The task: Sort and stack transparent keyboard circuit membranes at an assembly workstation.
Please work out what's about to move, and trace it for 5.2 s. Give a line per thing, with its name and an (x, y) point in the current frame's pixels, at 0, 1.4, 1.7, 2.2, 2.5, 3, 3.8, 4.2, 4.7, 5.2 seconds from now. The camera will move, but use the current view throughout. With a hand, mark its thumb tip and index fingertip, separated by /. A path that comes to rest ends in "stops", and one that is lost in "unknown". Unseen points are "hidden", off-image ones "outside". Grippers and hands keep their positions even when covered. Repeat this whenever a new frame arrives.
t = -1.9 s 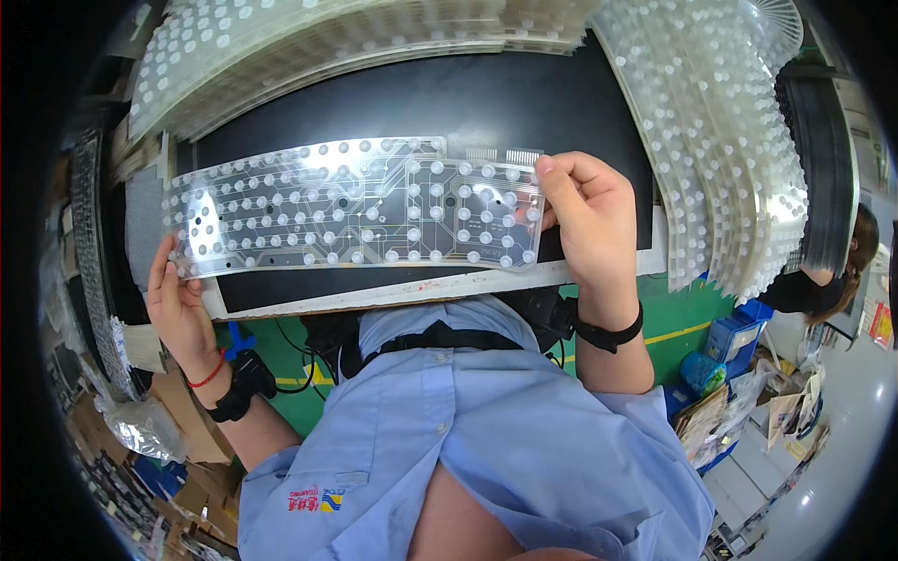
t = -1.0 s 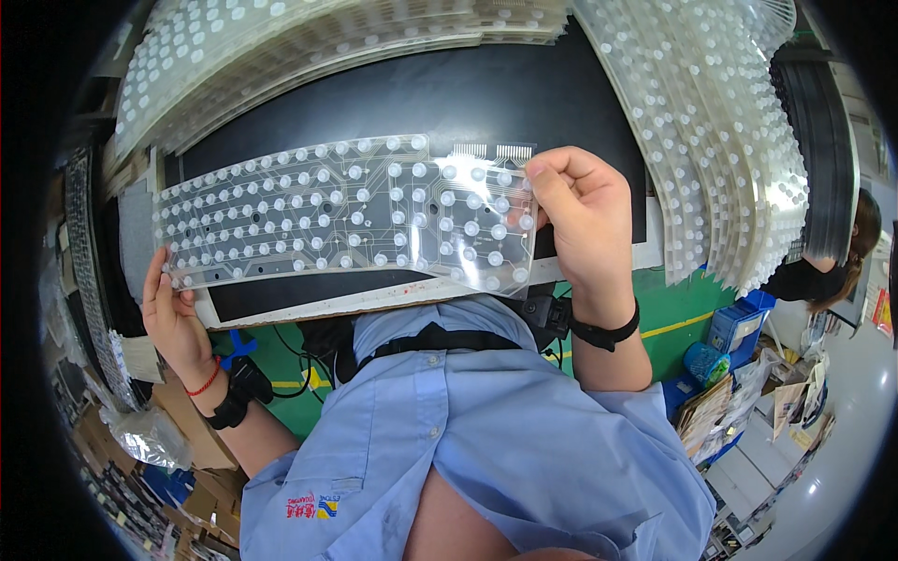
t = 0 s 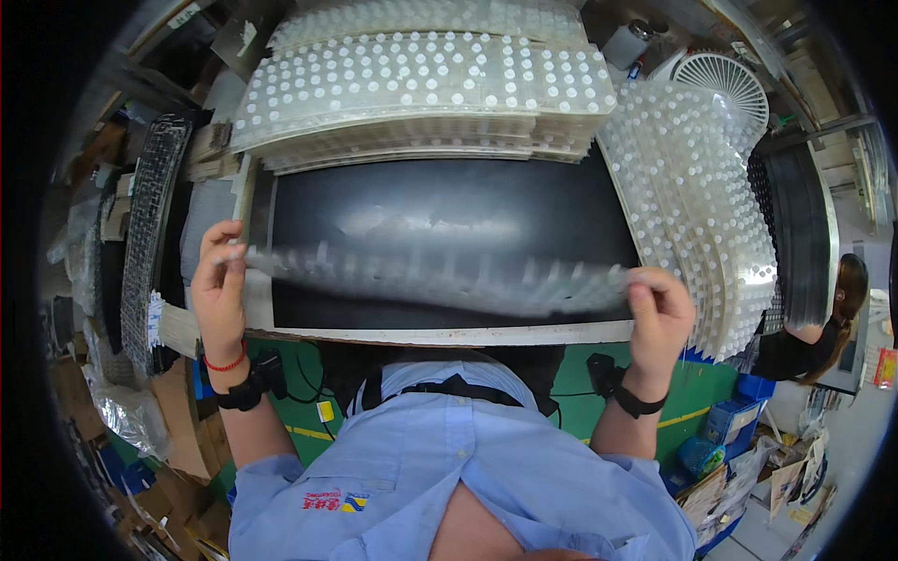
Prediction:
transparent keyboard membrane with white domes: (435, 280) (419, 82) stops
transparent keyboard membrane with white domes: hidden hidden hidden hidden hidden (706, 211) (797, 263) (663, 318) (401, 264) (385, 268)
transparent keyboard membrane with white domes: hidden hidden hidden hidden hidden hidden (799, 274) (694, 373) (399, 269) (396, 264)
left hand: (243, 260)/(243, 247) (282, 139)/(244, 95) (285, 144)/(245, 96) (270, 126)/(253, 88) (192, 163)/(186, 125) (251, 209)/(249, 150) (304, 244)/(323, 190) (458, 420)/(547, 407) (281, 283)/(302, 242) (273, 283)/(288, 253)
right hand: (630, 288)/(632, 281) (555, 125)/(608, 64) (560, 130)/(612, 71) (566, 105)/(621, 66) (722, 224)/(752, 206) (736, 334)/(741, 338) (794, 389)/(805, 375) (724, 450)/(766, 347) (589, 325)/(590, 280) (548, 290)/(543, 257)

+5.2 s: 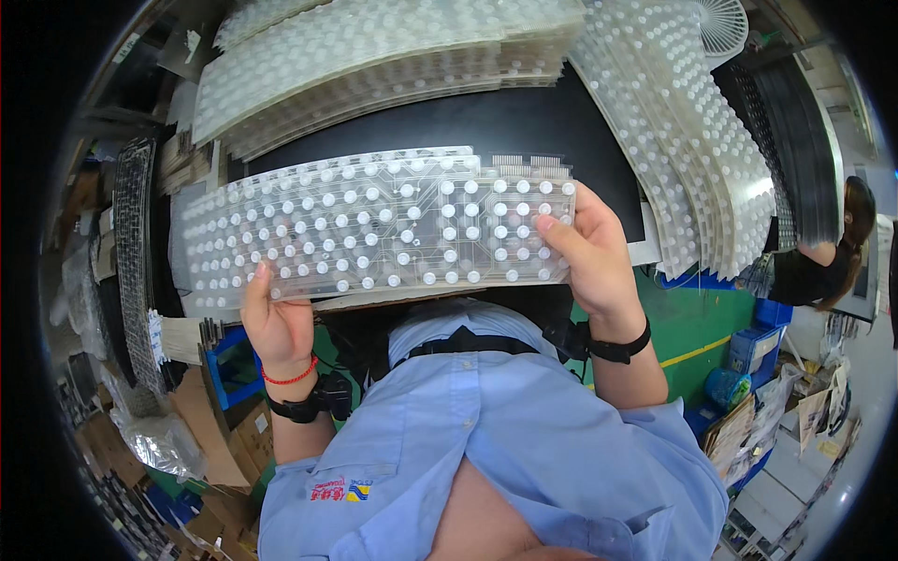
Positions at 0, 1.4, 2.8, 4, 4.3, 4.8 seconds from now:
transparent keyboard membrane with white domes: (373, 231) (372, 227) (362, 229) (428, 243) (422, 238) (422, 245)
transparent keyboard membrane with white domes: (373, 219) (379, 215) (372, 209) (436, 220) (433, 214) (429, 216)
right hand: (541, 216)/(531, 183) (520, 188)/(532, 148) (534, 200)/(551, 163) (592, 211)/(605, 179) (589, 202)/(604, 168) (589, 207)/(606, 168)

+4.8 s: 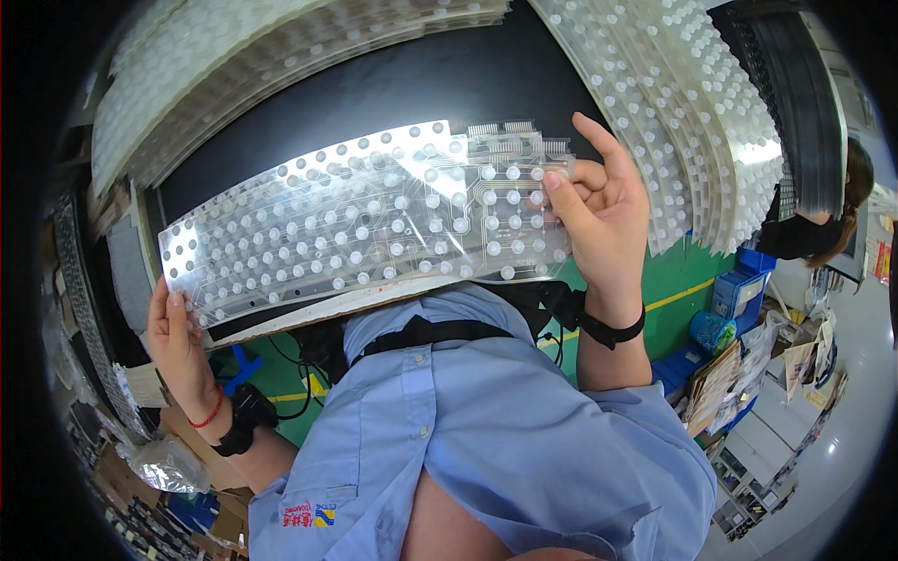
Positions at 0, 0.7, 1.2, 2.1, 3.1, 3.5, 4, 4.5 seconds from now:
transparent keyboard membrane with white domes: (365, 227) (361, 232) (356, 235) (357, 237) (333, 252) (328, 240) (652, 58) (699, 85)
left hand: (174, 296)/(172, 275) (176, 292)/(174, 274) (175, 290)/(172, 272) (173, 291)/(172, 274) (148, 313)/(142, 294) (154, 309)/(151, 293) (158, 309)/(142, 274) (232, 296)/(176, 232)
right hand: (552, 178)/(574, 126) (541, 154)/(537, 141) (537, 175)/(554, 124) (535, 178)/(558, 121) (504, 177)/(533, 94) (501, 208)/(515, 141) (774, 250)/(780, 237) (793, 257)/(802, 259)

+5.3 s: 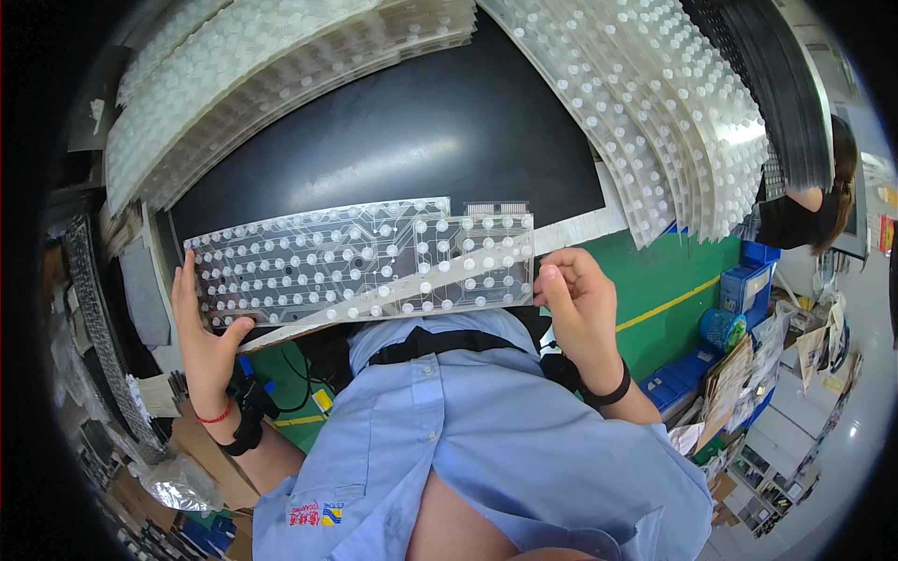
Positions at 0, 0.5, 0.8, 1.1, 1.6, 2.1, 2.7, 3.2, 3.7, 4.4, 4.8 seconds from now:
transparent keyboard membrane with white domes: (267, 56) (267, 56) (267, 56) (267, 56) (267, 56) (267, 56) (267, 56) (267, 56) (267, 56) (267, 56) (247, 26)
transparent keyboard membrane with white domes: (358, 264) (352, 262) (348, 253) (347, 249) (345, 252) (345, 249) (345, 249) (346, 250) (372, 245) (650, 62) (650, 62)
left hand: (254, 317)/(192, 255) (245, 316)/(185, 256) (237, 317)/(183, 260) (234, 318)/(178, 263) (240, 316)/(176, 264) (235, 317)/(178, 263) (242, 315)/(178, 261) (240, 316)/(178, 263) (206, 334)/(157, 278) (154, 220)/(128, 163) (175, 139)/(175, 98)
right hand: (539, 267)/(543, 266) (524, 226)/(541, 195) (510, 206)/(531, 161) (507, 202)/(533, 148) (491, 209)/(516, 145) (486, 209)/(511, 141) (488, 204)/(510, 143) (494, 194)/(505, 148) (564, 215)/(552, 190) (791, 249)/(799, 246) (729, 218)/(744, 193)

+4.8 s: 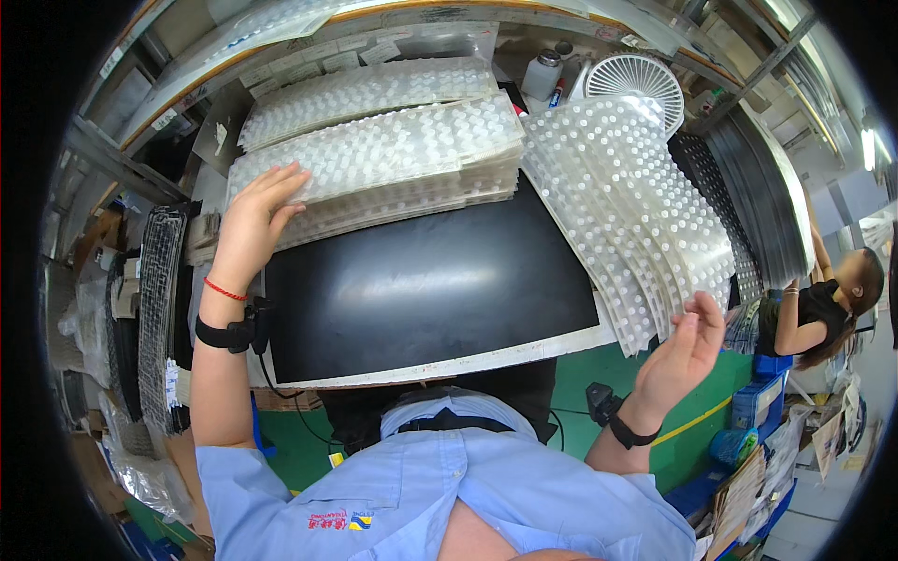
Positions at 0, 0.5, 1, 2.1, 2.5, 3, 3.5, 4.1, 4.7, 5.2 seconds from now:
transparent keyboard membrane with white domes: (373, 149) (385, 163) (371, 321) (388, 332) (394, 327) (395, 321) (386, 315) (388, 312) stops
transparent keyboard membrane with white domes: hidden (387, 170) (322, 337) (385, 324) stops
left hand: (296, 205)/(304, 174) (254, 197)/(269, 178) (278, 312)/(275, 305) (409, 390)/(394, 305) (409, 386)/(393, 305) (409, 373)/(420, 349) (394, 309)/(395, 318) (399, 302)/(402, 316) (395, 305)/(396, 317) (396, 304)/(392, 314)
right hand: (688, 318)/(700, 297) (590, 308)/(624, 266) (522, 315)/(504, 308) (513, 330)/(524, 297) (517, 322)/(525, 293) (523, 322)/(530, 293) (493, 266)/(493, 277) stops

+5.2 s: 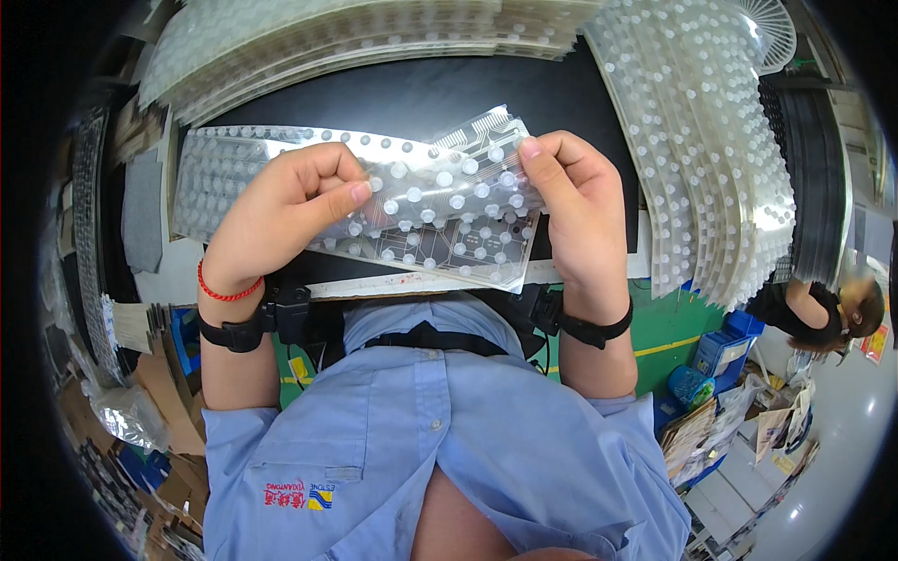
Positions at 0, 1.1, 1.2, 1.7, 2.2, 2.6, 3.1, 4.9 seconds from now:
transparent keyboard membrane with white domes: (362, 199) (365, 197) (368, 196) (367, 166) (336, 163) (329, 161) (324, 155) (271, 163)
transparent keyboard membrane with white domes: (348, 205) (348, 205) (348, 205) (348, 205) (363, 213) (365, 213) (366, 207) (344, 216)
left hand: (367, 188)/(361, 202) (364, 202)/(352, 202) (362, 199)/(351, 200) (304, 170)/(321, 165) (273, 197)/(291, 182) (262, 202)/(278, 183) (263, 202)/(277, 182) (229, 235)/(230, 200)
right hand: (526, 143)/(516, 167) (527, 144)/(514, 159) (547, 145)/(529, 143) (491, 259)/(550, 193) (487, 261)/(532, 211) (484, 260)/(520, 215) (473, 266)/(501, 211) (467, 273)/(463, 261)

